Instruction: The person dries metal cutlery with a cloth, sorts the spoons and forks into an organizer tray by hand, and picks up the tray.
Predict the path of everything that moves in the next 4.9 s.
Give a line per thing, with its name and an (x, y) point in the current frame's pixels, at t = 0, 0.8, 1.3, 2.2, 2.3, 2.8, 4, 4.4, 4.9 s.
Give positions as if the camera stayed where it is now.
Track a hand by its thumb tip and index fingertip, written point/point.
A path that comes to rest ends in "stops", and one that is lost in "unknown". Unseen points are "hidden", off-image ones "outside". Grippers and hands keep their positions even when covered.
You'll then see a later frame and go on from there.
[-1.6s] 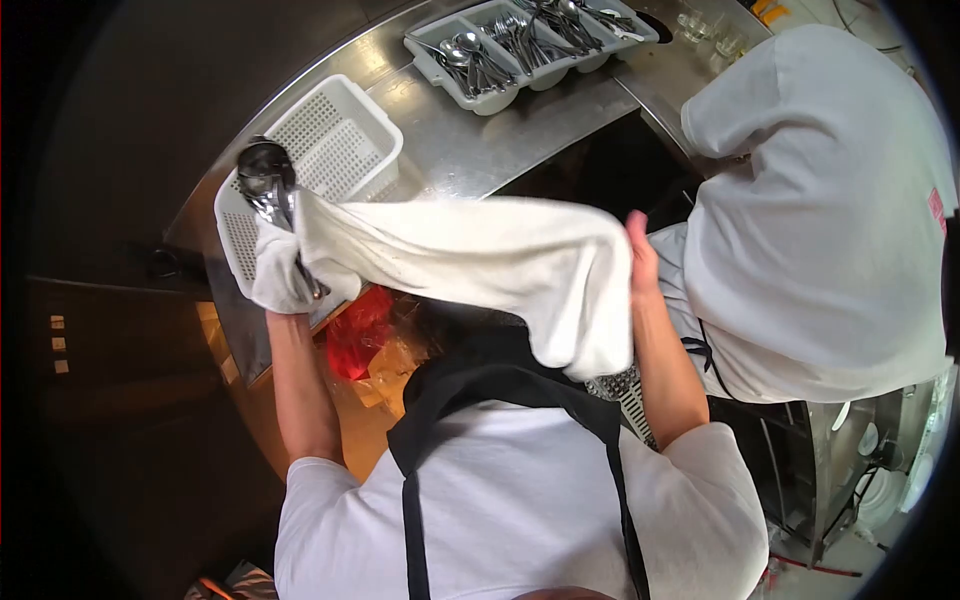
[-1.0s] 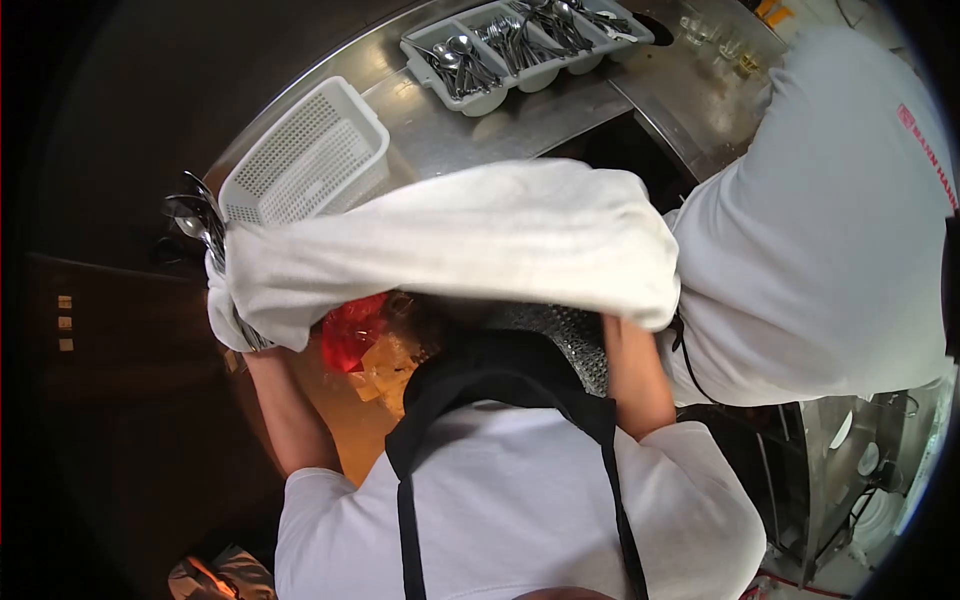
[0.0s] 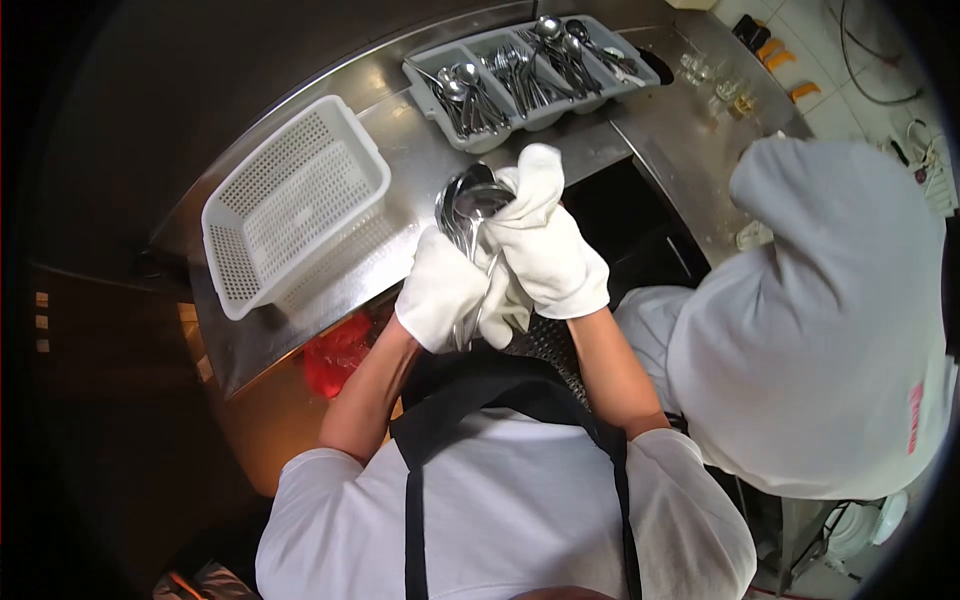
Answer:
white cloth towel: (510, 270) (470, 157) (461, 163) (471, 155) (469, 155) (516, 132) (563, 120) (563, 123) (492, 142)
bunch of metal spoons and forks: (471, 222) (424, 139) (443, 116) (441, 128) (441, 134) (468, 115) (543, 86) (532, 96) (469, 98)
metal spoon: hidden (472, 129) (492, 96) hidden hidden hidden hidden hidden hidden
metal spoon: hidden hidden hidden hidden hidden hidden hidden (563, 114) (515, 71)
left hand: (496, 263)/(486, 262) (448, 208)/(438, 205) (469, 164)/(473, 157) (465, 162)/(463, 166) (456, 177)/(448, 178) (494, 165)/(484, 171) (564, 125)/(550, 134) (566, 132)/(556, 146) (502, 139)/(500, 139)
right hand: (499, 218)/(498, 200) (474, 119)/(477, 108) (479, 127)/(466, 130) (470, 128)/(479, 120) (467, 120)/(474, 109) (544, 61)/(549, 55) (551, 98)/(556, 95) (571, 79)/(575, 70) (508, 99)/(516, 104)

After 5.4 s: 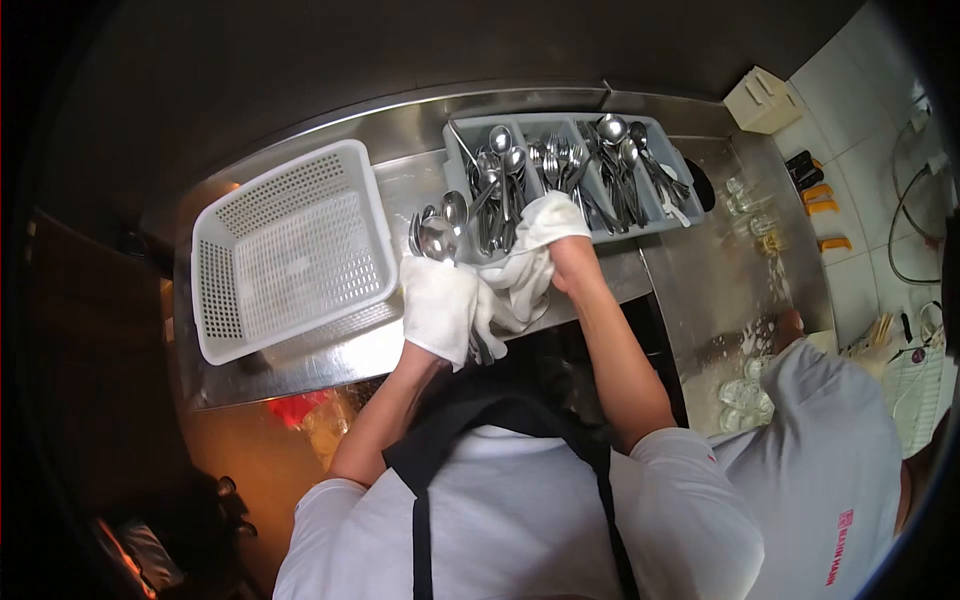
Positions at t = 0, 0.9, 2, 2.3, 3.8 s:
white cloth towel: (487, 285) (390, 389) (396, 377) (396, 379) (325, 330)
bunch of metal spoons and forks: (438, 243) (323, 304) (371, 292) (374, 298) (174, 178)
left hand: (485, 293)/(473, 302) (373, 330)/(356, 312) (401, 334)/(396, 317) (401, 337)/(396, 321) (186, 260)/(184, 240)
right hand: (539, 208)/(531, 208) (471, 188)/(478, 180) (485, 204)/(483, 202) (494, 209)/(485, 194) (535, 363)/(528, 332)

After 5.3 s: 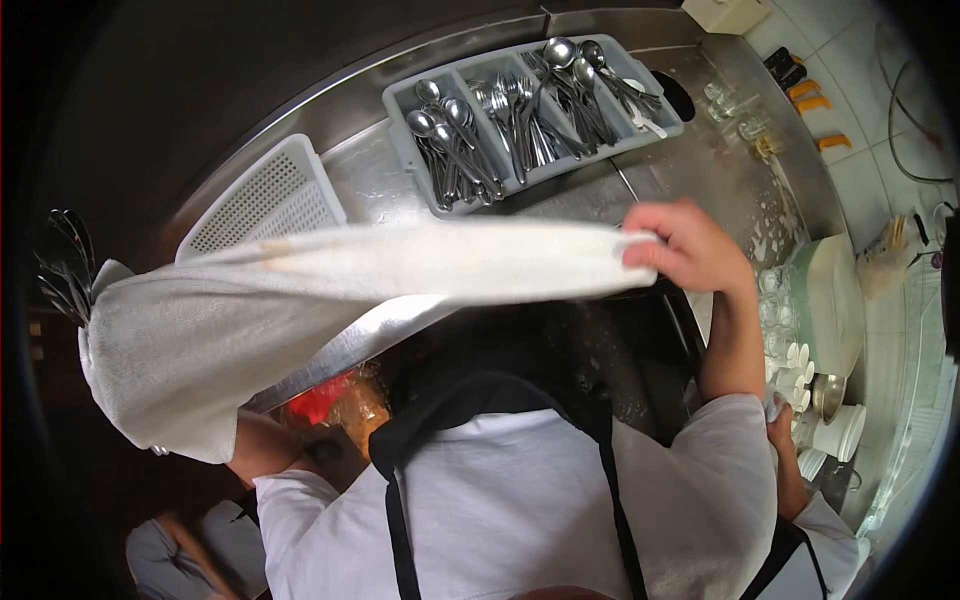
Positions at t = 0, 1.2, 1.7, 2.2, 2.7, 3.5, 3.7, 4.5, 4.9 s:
white cloth towel: (330, 277) (530, 267) (532, 255) (478, 268) (473, 258) (500, 257) (518, 248) (564, 211) (577, 215)
bunch of metal spoons and forks: (72, 282) (482, 238) (468, 228) (436, 211) (398, 214) (438, 227) (470, 217) (506, 185) (529, 174)
long-handled metal spoon: hidden hidden hidden hidden hidden (496, 238) (561, 151) (598, 101) (597, 108)
metal spoon: hidden hidden (510, 237) (493, 151) hidden hidden hidden hidden hidden
left hand: (122, 296)/(132, 283) (505, 261)/(508, 247) (506, 304)/(486, 319) (472, 256)/(471, 265) (434, 244)/(441, 256) (488, 294)/(472, 302) (497, 273)/(478, 281) (557, 229)/(546, 259) (554, 215)/(561, 224)
right hand: (629, 259)/(635, 248) (518, 204)/(520, 206) (522, 198)/(530, 197) (459, 235)/(471, 230) (470, 253)/(480, 235) (496, 195)/(508, 191) (507, 194)/(512, 199) (621, 142)/(611, 144) (605, 192)/(616, 190)

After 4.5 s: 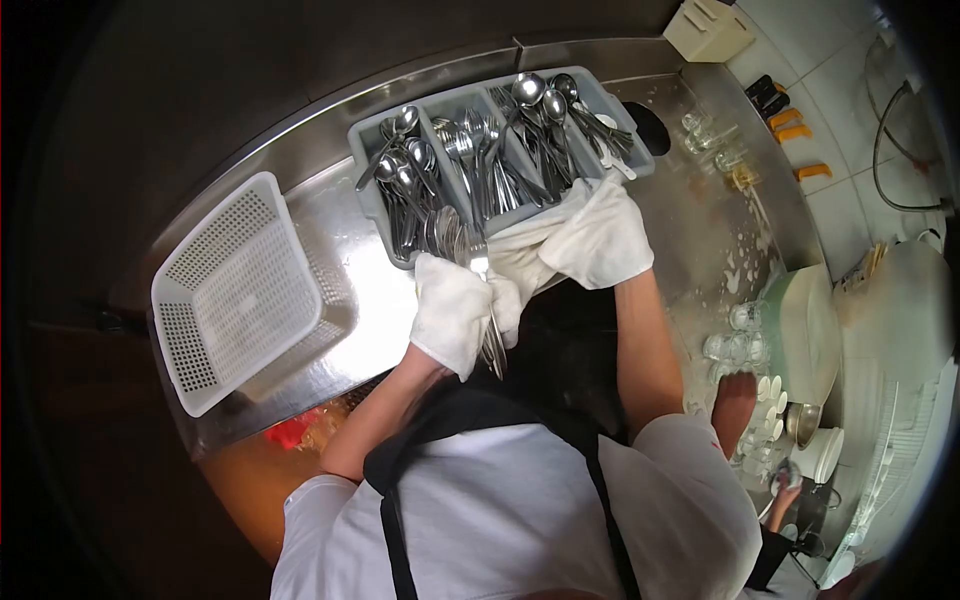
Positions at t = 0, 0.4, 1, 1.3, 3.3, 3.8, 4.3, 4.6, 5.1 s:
white cloth towel: (518, 267) (532, 270) (513, 294) (519, 301) (509, 321) (508, 319) (462, 306) (463, 273) (470, 297)
bunch of metal spoons and forks: (454, 247) (480, 233) (476, 246) (469, 250) hidden hidden (429, 248) (401, 243) (437, 236)
metal fork: hidden hidden (509, 274) (510, 276) (516, 307) (512, 305) (502, 209) hidden hidden
left hand: (503, 293)/(493, 322) (505, 275)/(511, 284) (499, 308)/(480, 320) (485, 322)/(481, 300) unknown
right hand: (583, 189)/(573, 191) (565, 241)/(577, 238) (529, 231)/(538, 233) (539, 272)/(550, 259) (563, 322)/(562, 300) (561, 322)/(559, 299) (452, 289)/(464, 286) (498, 219)/(498, 208) (461, 250)/(460, 251)

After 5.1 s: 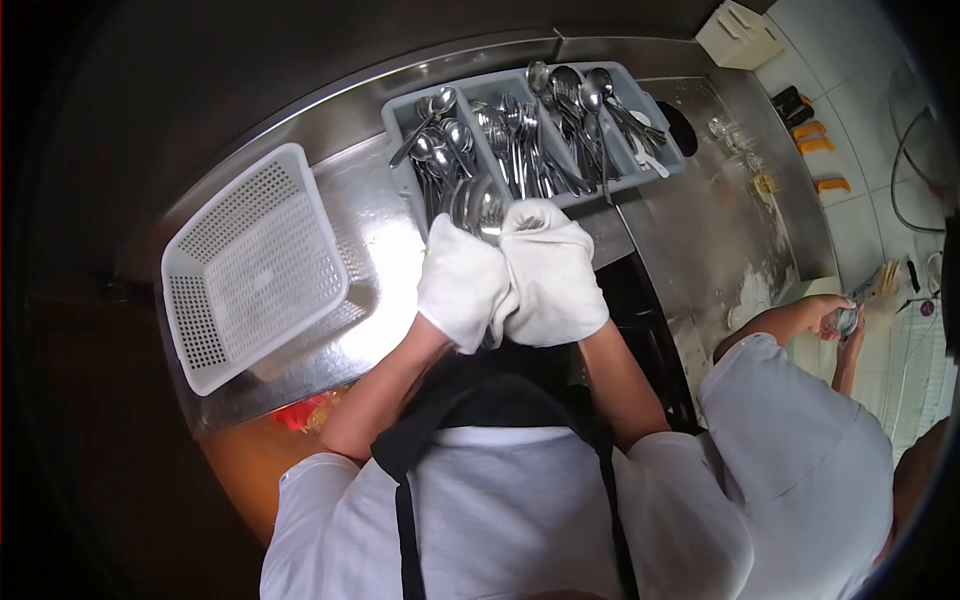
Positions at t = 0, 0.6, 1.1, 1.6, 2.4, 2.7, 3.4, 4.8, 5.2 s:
white cloth towel: (510, 282) (505, 281) (502, 272) (522, 271) (512, 261) (522, 251) (537, 269) (482, 282) (456, 284)
bunch of metal spoons and forks: (477, 217) (469, 221) (463, 216) (479, 226) (477, 194) (471, 196) (510, 247) (454, 245) (421, 239)
left hand: (497, 277)/(487, 283) (506, 309)/(492, 303) (493, 287)/(482, 291) (498, 293)/(486, 297) (501, 268)/(490, 273) (513, 270)/(500, 278) (505, 288)/(495, 291) (475, 296)/(462, 300) (452, 291)/(445, 320)
right hand: (506, 233)/(505, 234) (499, 240)/(505, 241) (496, 238)/(507, 237) (571, 177)/(571, 179) (510, 249)/(521, 236) (549, 229)/(561, 223) (572, 190)/(564, 193) (484, 209)/(489, 219) (458, 242)/(463, 211)

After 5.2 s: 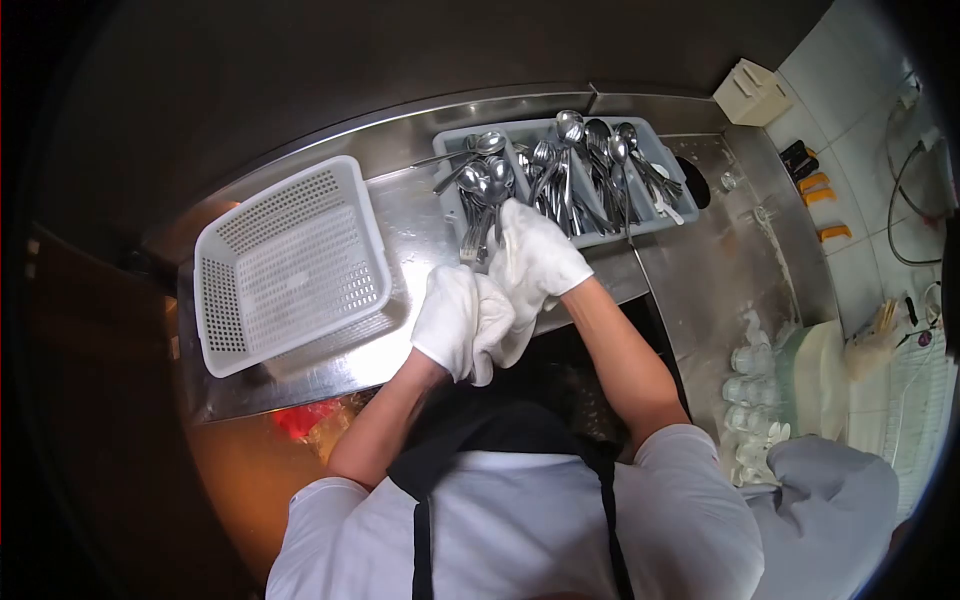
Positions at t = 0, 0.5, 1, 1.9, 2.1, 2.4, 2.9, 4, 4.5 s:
white cloth towel: (498, 297) (527, 305) (569, 305) (601, 293) (600, 317) (567, 317) (288, 429) (186, 253) (186, 253)
metal fork: hidden (527, 290) (577, 263) hidden hidden hidden hidden hidden hidden
left hand: (497, 301)/(487, 326) (525, 322)/(503, 328) (527, 307)/(524, 303) (601, 261)/(592, 273) (579, 317)/(587, 297) (559, 353)/(558, 277) (149, 410)/(144, 387) (322, 199)/(315, 174) (454, 176)/(449, 170)
right hand: (502, 262)/(509, 235) (537, 242)/(543, 249) (612, 246)/(620, 241) (605, 310)/(610, 306) (609, 325)/(615, 318) (552, 308)/(554, 289) (437, 423)/(421, 400) (478, 341)/(475, 318) (511, 222)/(517, 214)

